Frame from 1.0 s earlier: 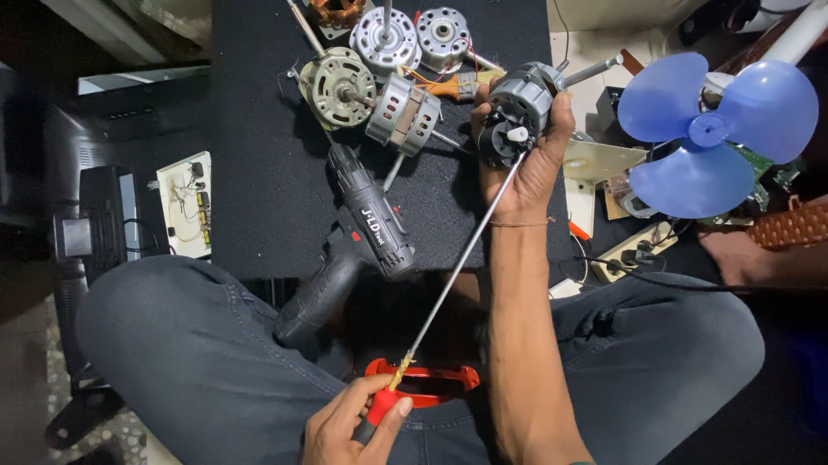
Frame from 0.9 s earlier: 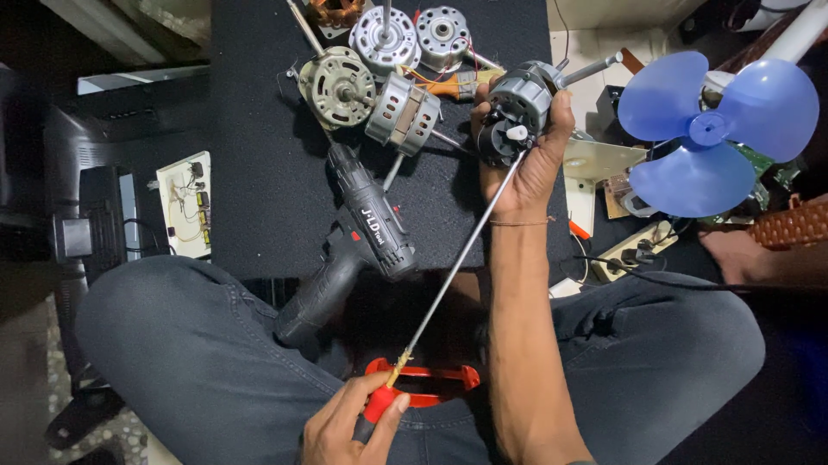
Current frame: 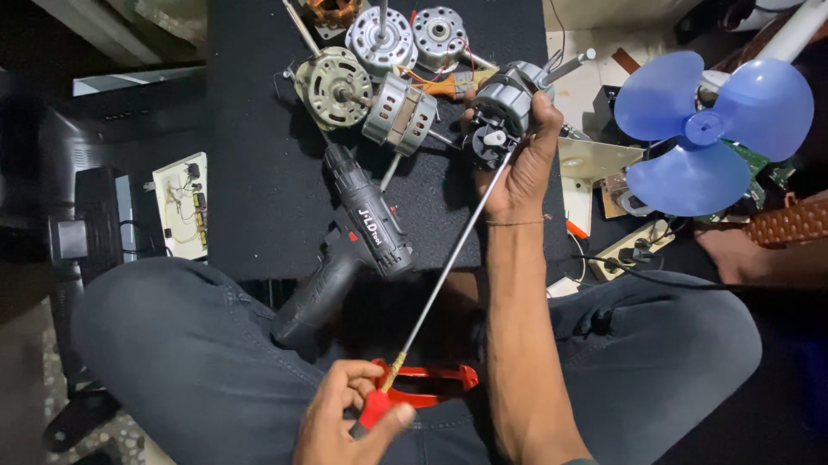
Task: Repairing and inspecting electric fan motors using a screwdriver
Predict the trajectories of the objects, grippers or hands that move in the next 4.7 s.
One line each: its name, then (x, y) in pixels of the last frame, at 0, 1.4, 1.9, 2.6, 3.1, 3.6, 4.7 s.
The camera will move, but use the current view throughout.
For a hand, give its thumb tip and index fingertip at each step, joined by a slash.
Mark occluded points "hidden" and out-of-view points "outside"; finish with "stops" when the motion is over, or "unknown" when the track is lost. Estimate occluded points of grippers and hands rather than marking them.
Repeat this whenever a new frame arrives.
long red-handled screwdriver: (418, 325) (381, 274) (481, 91) (414, 134) (446, 141) (427, 145) (266, 140)
grey fan motor with side mounting rod: (512, 97) (513, 100) (516, 100) (540, 109) (544, 109) (530, 109) (510, 111)
black plastic oscillation gearbox: (492, 141) (496, 147) (495, 158) (468, 182) (453, 199) stops
left hand: (409, 413)/(381, 374) (433, 354)/(388, 367) (521, 155)/(478, 155) (463, 191)/(444, 184) (434, 220)/(450, 203) (428, 211)/(428, 184) (284, 208)/(270, 205)
right hand: (537, 96)/(515, 80) (547, 98)/(521, 81) (531, 106)/(510, 84) (580, 114)/(548, 76) (592, 116)/(537, 75) (584, 108)/(517, 76) (560, 110)/(496, 77)

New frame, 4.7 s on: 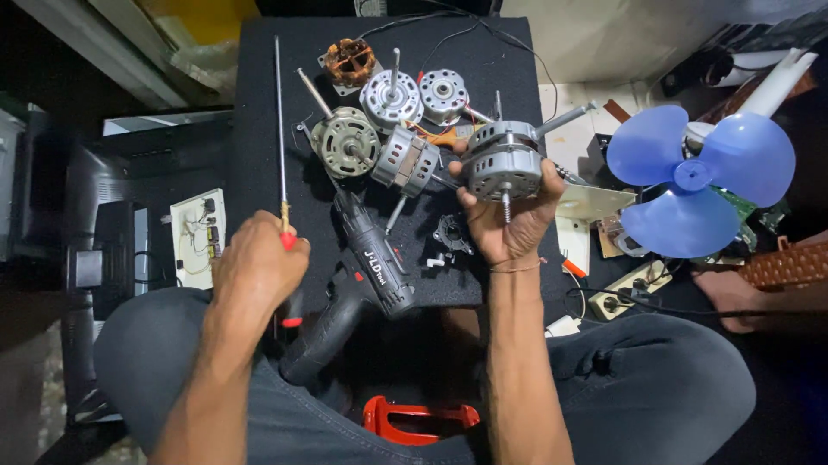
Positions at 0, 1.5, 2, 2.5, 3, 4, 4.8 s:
grey fan motor with side mounting rod: (505, 160) (511, 158) (516, 162) (523, 161) (517, 162) (502, 161) (498, 165)
left hand: (296, 243)/(282, 240) (319, 242)/(287, 226) (303, 226)/(249, 185) (443, 184)/(441, 178) (481, 172)/(472, 170) (460, 165)/(460, 163) (439, 133)/(433, 143)
right hand: (549, 161)/(492, 131) (553, 146)/(513, 129) (563, 149)/(506, 132) (560, 152)/(494, 136) (564, 147)/(501, 123) (545, 149)/(507, 129) (545, 147)/(480, 134)

